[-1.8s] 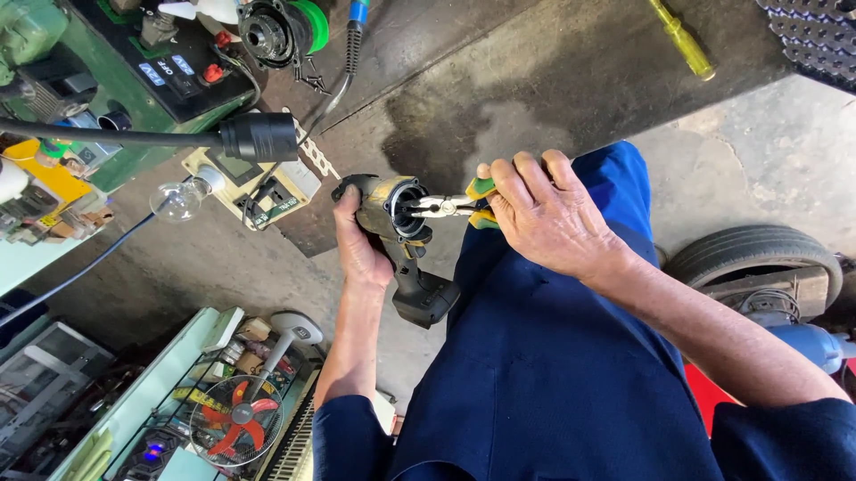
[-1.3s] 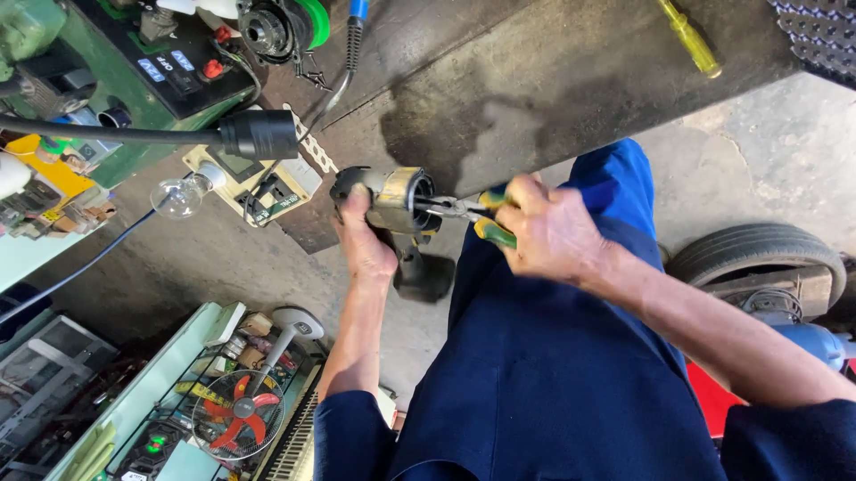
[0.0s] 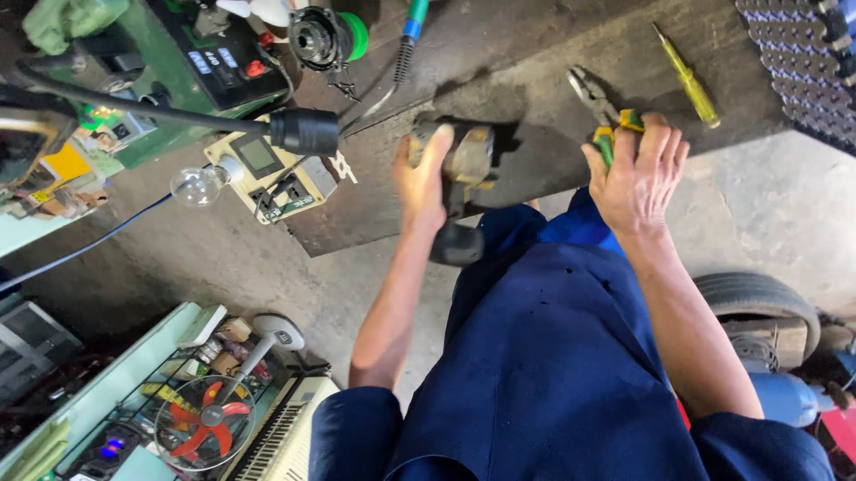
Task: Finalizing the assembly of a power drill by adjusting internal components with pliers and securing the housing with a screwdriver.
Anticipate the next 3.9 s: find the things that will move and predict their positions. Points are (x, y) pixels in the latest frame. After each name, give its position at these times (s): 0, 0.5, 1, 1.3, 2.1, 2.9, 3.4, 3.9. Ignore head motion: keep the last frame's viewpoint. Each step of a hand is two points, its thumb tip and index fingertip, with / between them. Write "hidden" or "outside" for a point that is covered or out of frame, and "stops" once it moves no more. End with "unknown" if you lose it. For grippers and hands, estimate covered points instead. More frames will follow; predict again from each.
grey and yellow power drill: (455, 180) (490, 151) (470, 148) stops
dirty beige rag: hidden hidden hidden hidden hidden (642, 173) (549, 175) (523, 125)
left hand: (453, 127)/(437, 131) (462, 114)/(414, 114) (432, 244)/(422, 243) (612, 234)/(617, 241) (598, 185)/(595, 183) (644, 175)/(643, 164) (569, 182)/(536, 162) (526, 128)/(503, 106)
right hand: (580, 149)/(621, 141) (600, 171)/(630, 146) (692, 193)/(680, 189) (687, 150)/(674, 181) outside (641, 151)/(631, 148) (541, 210)/(547, 184) (693, 202)/(695, 201)

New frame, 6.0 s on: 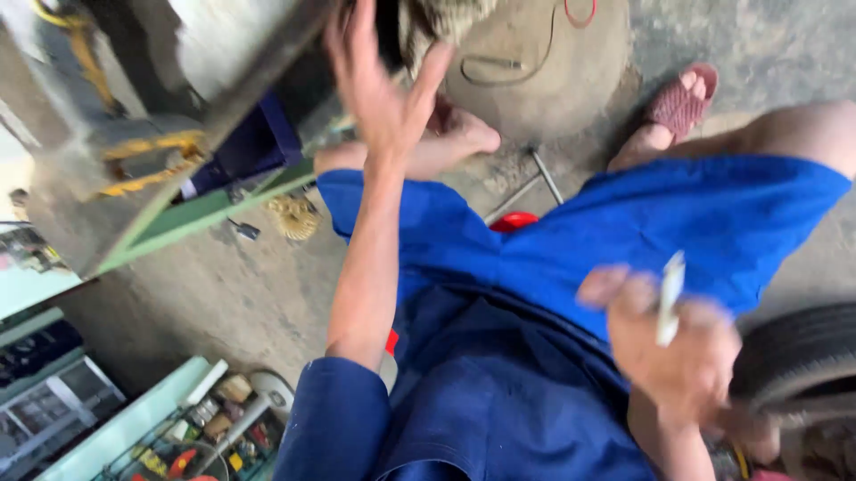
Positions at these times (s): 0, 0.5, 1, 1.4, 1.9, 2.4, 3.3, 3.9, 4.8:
black and yellow electric screwdriver: hidden hidden hidden (479, 198) (555, 285) (439, 233) (432, 251) (449, 182) outside
left hand: (417, 52)/(352, 3) (267, 4)/(257, 17) (349, 71)/(335, 85) (492, 235)/(486, 204) (470, 260)/(521, 207) (352, 219)/(369, 161) (327, 248)/(360, 170) (291, 177)/(327, 85) outside

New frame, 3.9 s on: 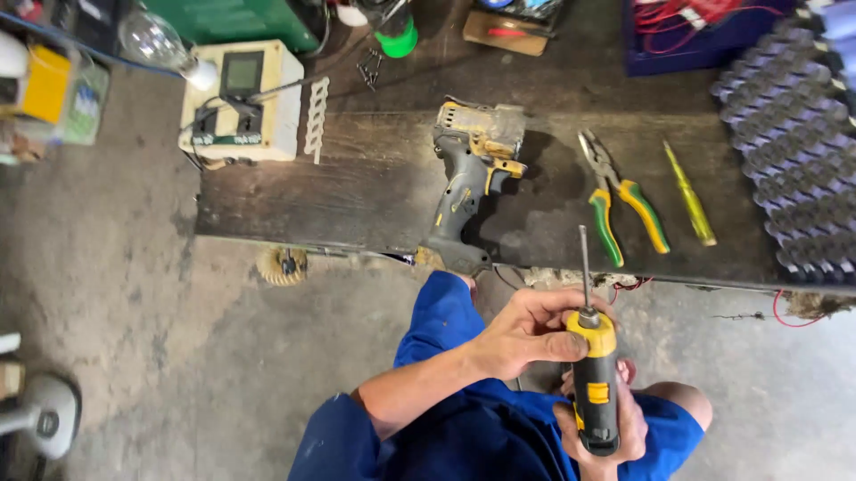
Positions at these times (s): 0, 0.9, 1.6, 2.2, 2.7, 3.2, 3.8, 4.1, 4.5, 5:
black and yellow electric screwdriver: (595, 381) (528, 248) (514, 179) (612, 281) (628, 324) (616, 322) (586, 309) (572, 311) (561, 281) (554, 282)
left hand: (584, 349)/(608, 318) (499, 172)/(533, 172) (483, 79)/(505, 92) (357, 113)/(360, 120) (363, 130)/(369, 135) (364, 123)/(354, 135) (389, 124)/(375, 137) (394, 97)/(397, 94) (457, 133)/(462, 129) (459, 138)/(456, 141)
right hand: (560, 401)/(622, 379) (500, 314)/(571, 262) (491, 265)/(558, 202) (568, 343)/(642, 306) (594, 404)/(672, 353) (590, 396)/(663, 342) (564, 388)/(640, 328) (560, 394)/(632, 327) (544, 357)/(606, 289) (541, 362)/(597, 286)

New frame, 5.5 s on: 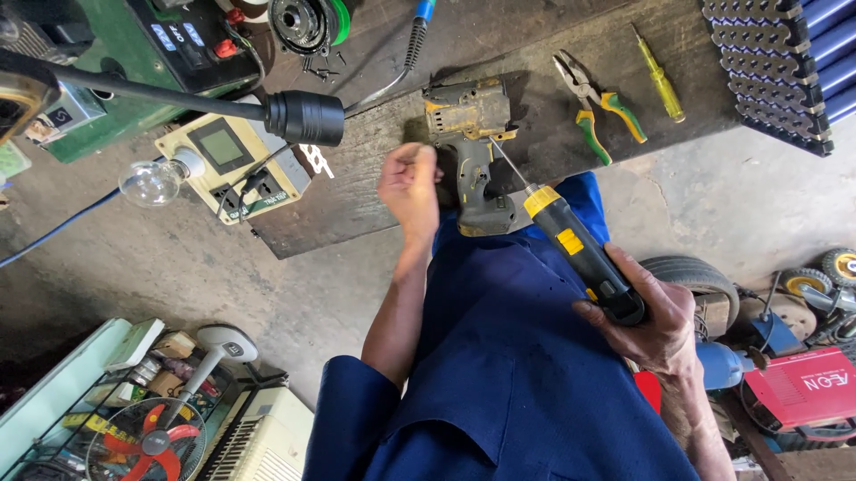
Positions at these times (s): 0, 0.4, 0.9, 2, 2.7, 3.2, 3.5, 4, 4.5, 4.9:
black and yellow electric screwdriver: (578, 249) (577, 254) (579, 254) (592, 249) (592, 247) (588, 250) (593, 248) (619, 246) (630, 248) (625, 255)
left hand: (427, 147)/(419, 147) (342, 90)/(332, 80) (340, 57)/(337, 49) (472, 133)/(473, 133) (496, 139)/(496, 139) (495, 138)/(492, 137) (489, 155)/(444, 126) (501, 138)/(419, 106) (504, 136)/(429, 99) (487, 162)/(453, 147)
right hand: (584, 305)/(607, 251) (581, 315)/(614, 256) (581, 315)/(617, 258) (593, 309)/(632, 252) (589, 308)/(628, 249) (587, 312)/(624, 254) (591, 309)/(631, 253) (613, 305)/(662, 256) (620, 309)/(674, 257) (634, 307)/(672, 260)

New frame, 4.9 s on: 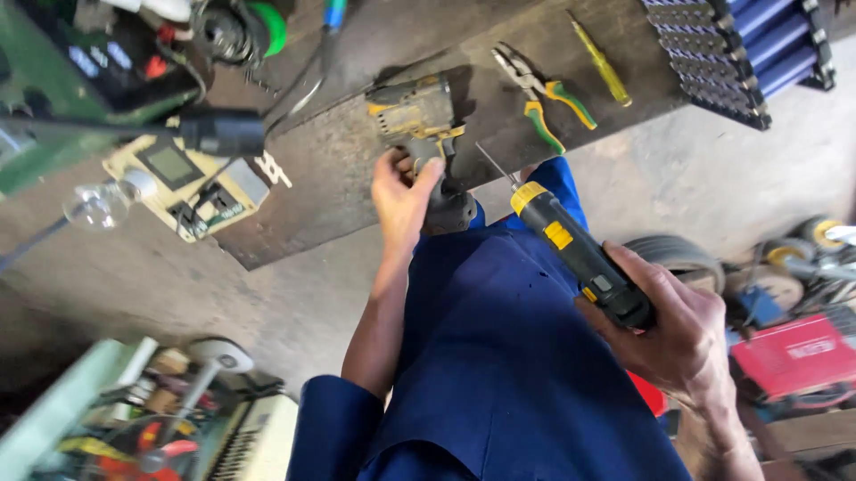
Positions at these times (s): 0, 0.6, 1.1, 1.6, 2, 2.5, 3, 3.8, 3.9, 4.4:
black and yellow electric screwdriver: (571, 247) (524, 233) (522, 219) (519, 220) (488, 201) (454, 189) (451, 194) stops
left hand: (438, 161)/(406, 148) (450, 146)/(433, 167) (450, 146)/(441, 153) (451, 146)/(435, 160) (453, 148)/(436, 173) (451, 151)/(447, 161) (439, 156)/(441, 138) (429, 146)/(432, 130) stops
right hand: (584, 298)/(615, 250) (540, 277)/(556, 230) (536, 262)/(550, 218) (536, 262)/(547, 218) (498, 234)/(520, 200) (456, 239)/(498, 165) (472, 245)/(455, 142) (470, 238)/(474, 173) stops

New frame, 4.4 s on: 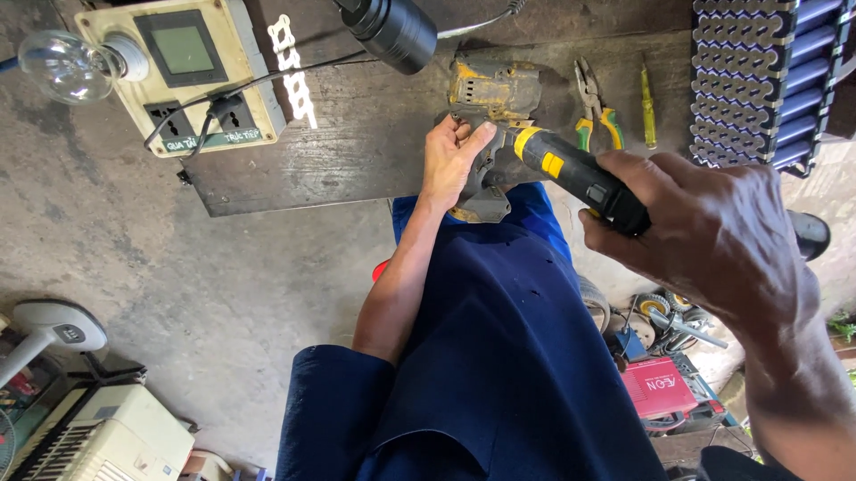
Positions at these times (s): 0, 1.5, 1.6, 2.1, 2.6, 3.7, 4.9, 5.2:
grey and yellow power drill: (490, 115) (488, 112) (487, 111) (492, 115) (490, 112) (489, 114) (515, 127) (515, 127)
black and yellow electric screwdriver: (572, 172) (530, 150) (528, 147) (621, 115) (591, 121) (548, 88) (709, 150) (676, 218)
left hand: (493, 129)/(488, 113) (493, 129)/(488, 120) (493, 128)/(488, 119) (494, 122)/(485, 105) (493, 96)/(487, 99) (494, 98)/(482, 118) (425, 82)/(414, 83) (347, 42)/(333, 24)
right hand: (586, 213)/(608, 157) (530, 206)/(594, 161) (530, 204)/(597, 155) (634, 163)/(659, 102) (596, 167)/(628, 109) (556, 137)/(617, 98) (706, 222)/(741, 143) (685, 269)/(723, 217)

